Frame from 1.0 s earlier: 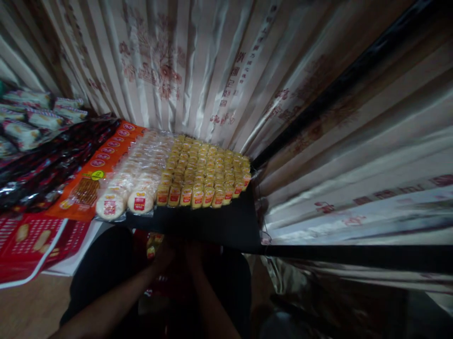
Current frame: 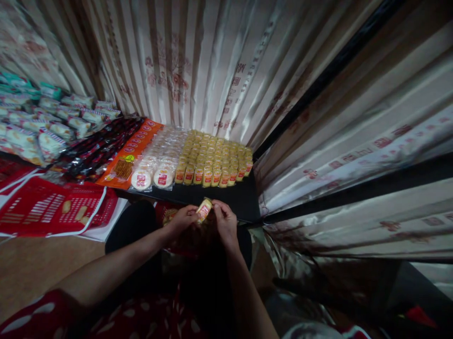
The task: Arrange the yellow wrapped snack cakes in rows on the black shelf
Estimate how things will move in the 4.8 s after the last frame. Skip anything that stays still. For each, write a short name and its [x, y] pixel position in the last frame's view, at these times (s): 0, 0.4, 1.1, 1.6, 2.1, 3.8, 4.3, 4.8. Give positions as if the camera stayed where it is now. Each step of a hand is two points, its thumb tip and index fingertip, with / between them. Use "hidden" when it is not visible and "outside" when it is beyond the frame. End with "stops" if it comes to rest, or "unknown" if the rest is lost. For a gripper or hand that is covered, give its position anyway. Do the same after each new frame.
yellow wrapped snack cake: [204, 210] [215, 210] [251, 185] [254, 174] [251, 173] stops
left hand: [203, 216]/[203, 212] [212, 209]/[215, 205] [252, 186]/[254, 178] [253, 186]/[250, 179] [248, 186]/[247, 180] unknown
right hand: [217, 206]/[212, 204] [224, 208]/[222, 200] [250, 191]/[254, 188] [253, 176]/[256, 176] [252, 176]/[250, 177] [180, 222]/[181, 217] [183, 225]/[183, 222] unknown

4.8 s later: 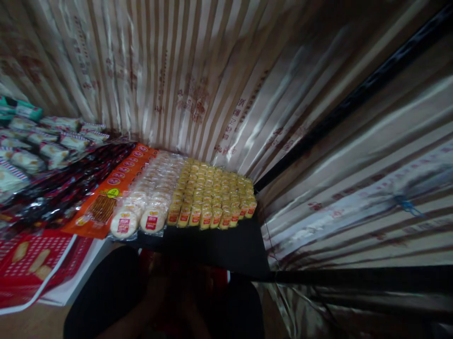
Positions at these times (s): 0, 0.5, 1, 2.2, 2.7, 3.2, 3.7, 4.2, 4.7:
yellow wrapped snack cake: hidden hidden [218, 316] [250, 270] [259, 234] [253, 219] [255, 219] [254, 218] [250, 217]
left hand: [172, 279]/[177, 267] [173, 290]/[179, 286] [195, 277]/[197, 272] [234, 260]/[227, 257] [232, 257]/[240, 248] [238, 251]/[244, 241] [242, 247]/[248, 232] stops

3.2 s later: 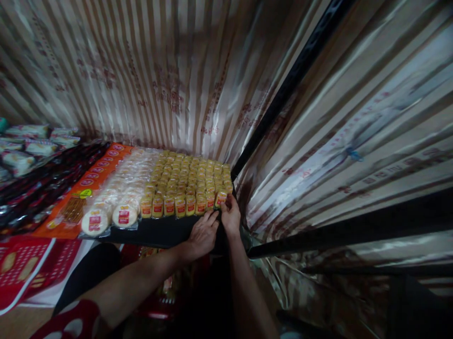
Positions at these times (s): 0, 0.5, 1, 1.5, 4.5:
left hand: [213, 233]/[220, 223] [217, 229]/[223, 214] stops
right hand: [223, 202]/[228, 194] [222, 207]/[223, 201] [225, 206]/[224, 202] [224, 206]/[221, 202] [175, 266]/[179, 248]

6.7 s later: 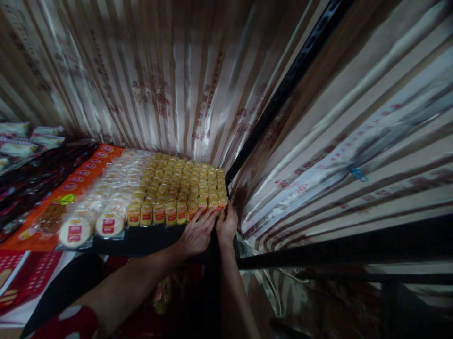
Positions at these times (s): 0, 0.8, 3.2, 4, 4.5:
yellow wrapped snack cake: hidden hidden hidden [135, 288] [132, 254]
left hand: [212, 234]/[218, 219] [211, 236]/[218, 218] [172, 288]/[174, 274] [134, 300]/[138, 287] [126, 263]/[130, 251]

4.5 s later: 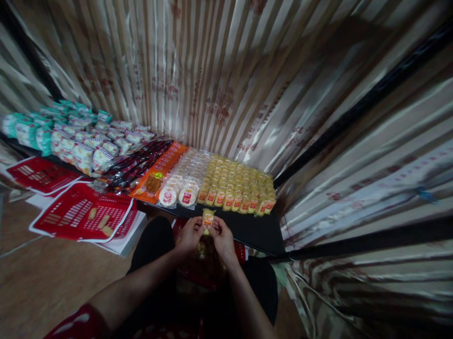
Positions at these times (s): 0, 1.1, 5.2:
yellow wrapped snack cake: [208, 220] [203, 203] [201, 201]
left hand: [203, 226]/[204, 219] [200, 218]/[205, 209] [208, 249]/[209, 253]
right hand: [208, 225]/[209, 218] [206, 208]/[204, 204] [207, 252]/[210, 247]

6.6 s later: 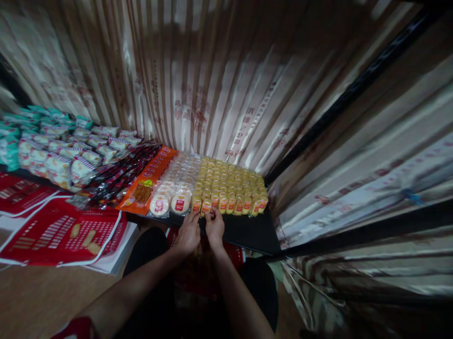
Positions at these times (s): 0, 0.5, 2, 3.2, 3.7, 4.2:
left hand: [195, 226]/[202, 216] [195, 223]/[205, 213] [194, 225]/[201, 219] [197, 264]/[200, 262] unknown
right hand: [208, 212]/[209, 209] [207, 211]/[207, 212] [209, 225]/[205, 223] [204, 255]/[203, 254] unknown

